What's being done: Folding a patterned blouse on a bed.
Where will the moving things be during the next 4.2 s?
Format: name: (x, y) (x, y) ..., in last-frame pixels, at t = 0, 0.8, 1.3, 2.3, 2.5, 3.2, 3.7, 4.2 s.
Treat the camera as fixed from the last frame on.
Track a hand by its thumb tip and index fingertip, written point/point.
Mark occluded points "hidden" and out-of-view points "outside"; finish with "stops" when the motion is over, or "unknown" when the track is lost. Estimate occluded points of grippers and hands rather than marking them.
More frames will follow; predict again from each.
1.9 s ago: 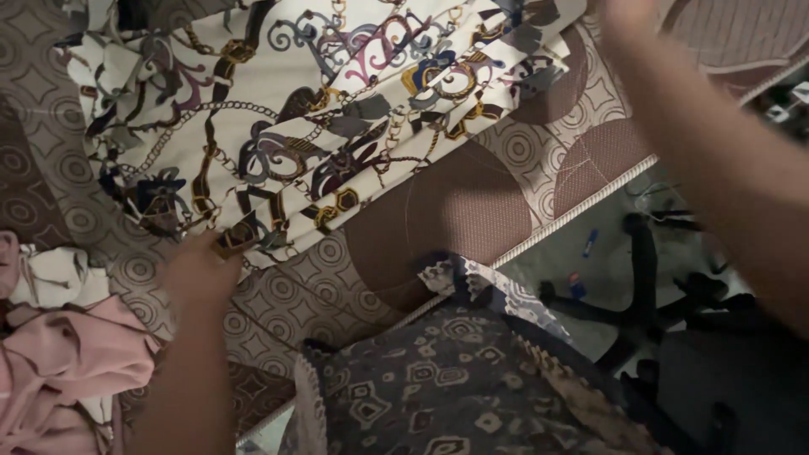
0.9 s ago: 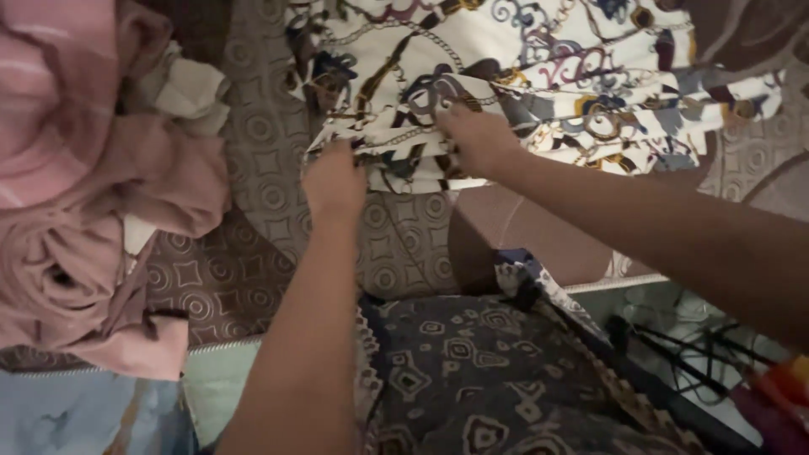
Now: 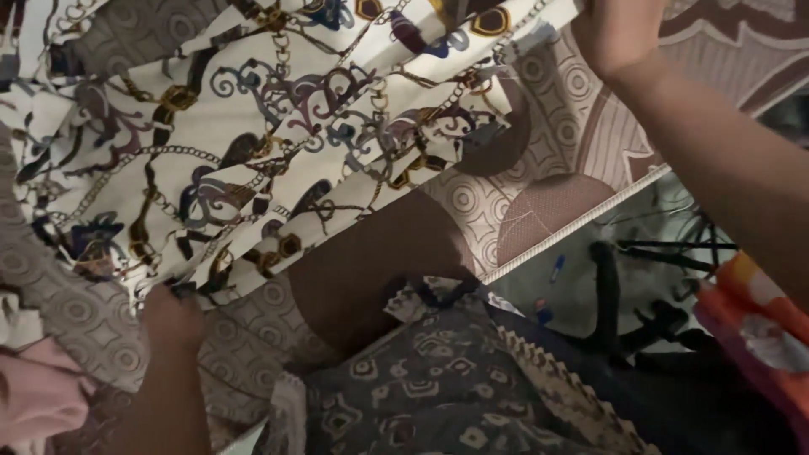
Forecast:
white chain-patterned blouse: (272, 139) (286, 131) (286, 147) (268, 206) (268, 197) (261, 169) (265, 87) (249, 86)
left hand: (187, 291)/(175, 289) (192, 274)/(172, 240) (205, 273)/(162, 240) (214, 347)/(196, 329) (209, 359)/(195, 344) (270, 263)/(254, 243) (281, 231)/(270, 216) (280, 240)/(268, 224)
right hand: (592, 21)/(588, 15) (539, 49)/(548, 62) (614, 35)/(601, 38) (527, 239)/(510, 236) (503, 257)/(489, 255) (543, 173)/(527, 174) (546, 5)/(547, 15) (498, 15)/(501, 14)

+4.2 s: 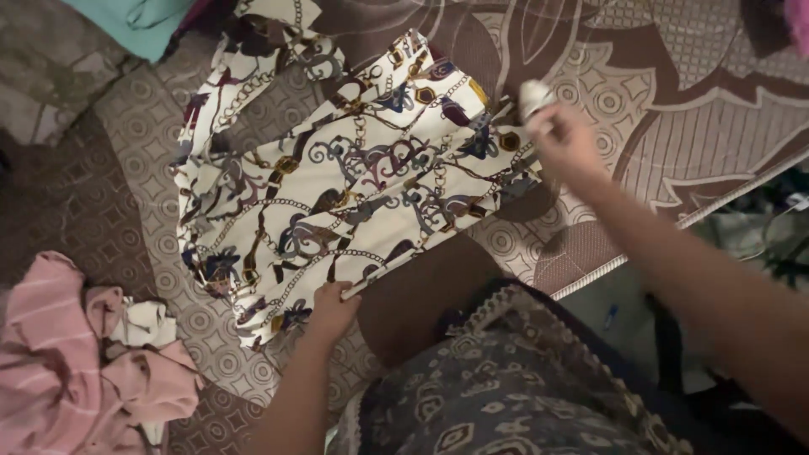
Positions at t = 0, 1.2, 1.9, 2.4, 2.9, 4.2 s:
white chain-patterned blouse: (344, 200) (320, 201) (295, 143) (230, 154) (197, 214) (328, 180)
left hand: (358, 298)/(348, 285) (244, 278)/(229, 271) (168, 129)/(166, 127) outside outside (274, 283)/(270, 298)
right hand: (527, 127)/(529, 125) (379, 225)/(385, 194) (266, 142)/(237, 102) (269, 145)/(240, 107) (270, 149)/(244, 107) (484, 156)/(489, 156)

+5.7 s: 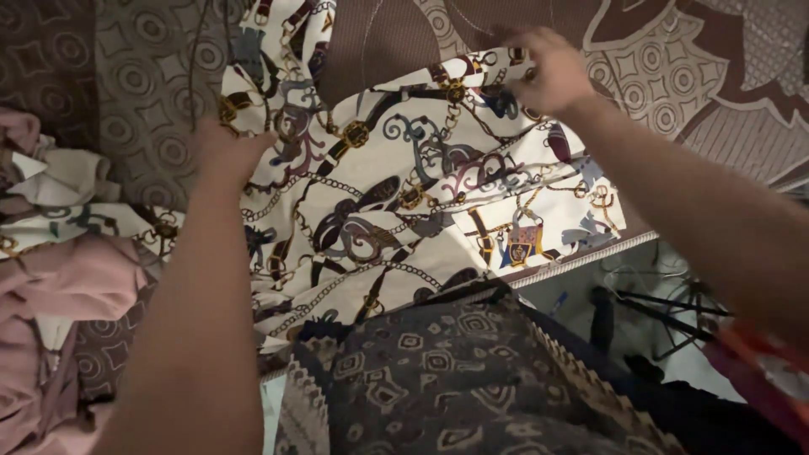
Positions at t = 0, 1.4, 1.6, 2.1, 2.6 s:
white chain-patterned blouse: (404, 196) (413, 242) (417, 244) (408, 226) (400, 233)
left hand: (273, 133)/(201, 111) (268, 271)/(249, 266) (277, 278)/(252, 266) (279, 278)/(258, 281) (284, 270)/(248, 248)
right hand: (512, 80)/(518, 33) (610, 170)/(578, 158) (606, 180)/(577, 169) (570, 109)/(584, 86) (531, 171)/(528, 150)

